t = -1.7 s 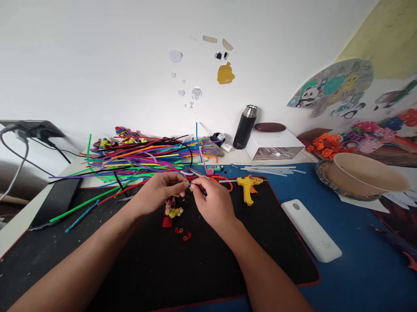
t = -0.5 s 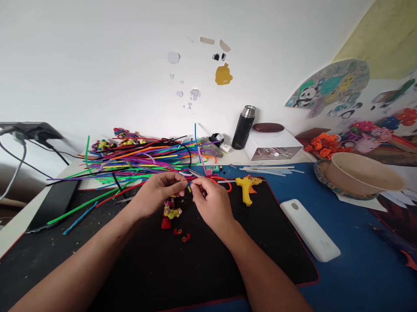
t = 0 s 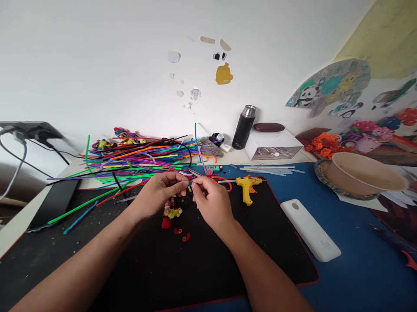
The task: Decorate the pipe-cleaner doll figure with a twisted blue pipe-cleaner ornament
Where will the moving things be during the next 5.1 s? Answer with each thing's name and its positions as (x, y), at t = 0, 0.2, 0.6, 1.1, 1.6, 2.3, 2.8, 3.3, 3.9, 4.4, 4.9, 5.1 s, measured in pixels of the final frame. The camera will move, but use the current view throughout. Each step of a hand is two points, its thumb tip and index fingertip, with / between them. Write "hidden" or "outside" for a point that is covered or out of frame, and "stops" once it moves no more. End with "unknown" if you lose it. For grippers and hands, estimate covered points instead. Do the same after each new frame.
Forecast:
left hand: (193, 182)/(188, 188) (193, 182)/(188, 189) (193, 182)/(188, 189) (192, 184)/(188, 189) (189, 179)/(189, 180) (184, 179)/(186, 176) (185, 180)/(187, 179) (180, 175)/(183, 181) (184, 180)/(184, 186) (185, 179)/(186, 183) (187, 181)/(187, 186) (185, 177)/(187, 182)

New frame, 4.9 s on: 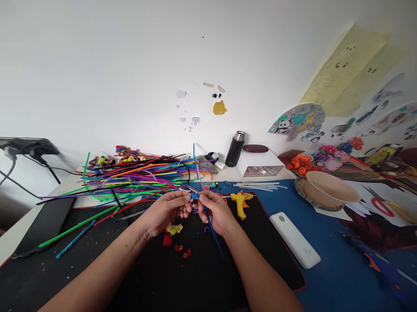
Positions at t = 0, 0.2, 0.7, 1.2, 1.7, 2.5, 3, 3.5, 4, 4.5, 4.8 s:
right hand: (200, 195)/(199, 199) (199, 195)/(199, 200) (195, 198)/(194, 203) (197, 195)/(197, 203) (195, 197)/(195, 200) (197, 196)/(198, 199) (195, 196)/(197, 200) (194, 197)/(196, 201) (194, 198)/(195, 201) (195, 197)/(196, 201) (192, 199)/(193, 203)

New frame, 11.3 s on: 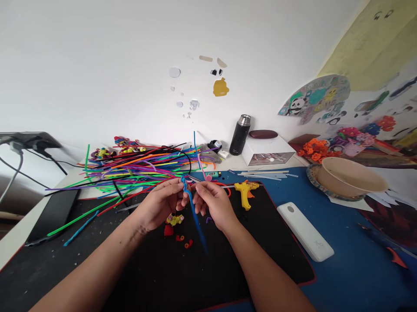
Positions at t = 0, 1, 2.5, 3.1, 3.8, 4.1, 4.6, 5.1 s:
left hand: (187, 184)/(185, 191) (187, 185)/(190, 188) (189, 193)/(188, 198) (189, 194)/(188, 199) (192, 193)/(187, 198) (191, 192)/(186, 198) (190, 189)/(187, 194) (190, 193)/(187, 200)
right hand: (195, 184)/(192, 190) (194, 187)/(196, 193) (193, 189)/(197, 198) (192, 190)/(195, 198) (193, 187)/(194, 196) (192, 189)/(193, 196) (195, 187)/(197, 195) (192, 189)/(192, 194)

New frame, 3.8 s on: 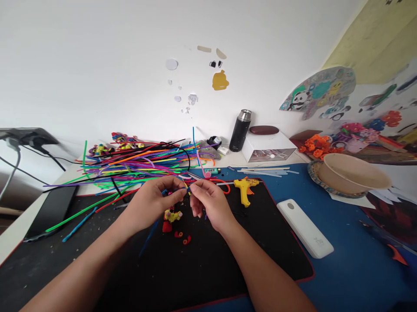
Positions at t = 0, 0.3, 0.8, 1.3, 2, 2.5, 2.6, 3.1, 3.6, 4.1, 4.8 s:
left hand: (189, 190)/(185, 195) (189, 188)/(184, 195) (187, 186)/(185, 191) (188, 190)/(184, 197) (188, 190)/(185, 196) (187, 191)/(184, 197) (187, 191)/(185, 197) (188, 186)/(187, 195) (189, 188)/(189, 189) (191, 190)/(191, 188) (191, 186)/(186, 189)

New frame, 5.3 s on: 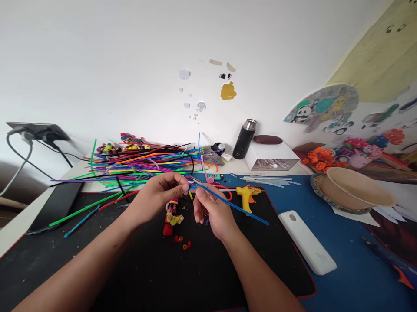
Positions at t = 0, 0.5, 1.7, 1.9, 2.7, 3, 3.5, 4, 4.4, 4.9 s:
left hand: (191, 185)/(186, 188) (191, 181)/(191, 185) (196, 190)/(189, 195) (195, 191)/(187, 196) (191, 183)/(187, 190) (194, 188)/(188, 194) (191, 186)/(189, 184) (195, 193)/(195, 186) (195, 192)/(195, 188) (194, 189)/(189, 183)

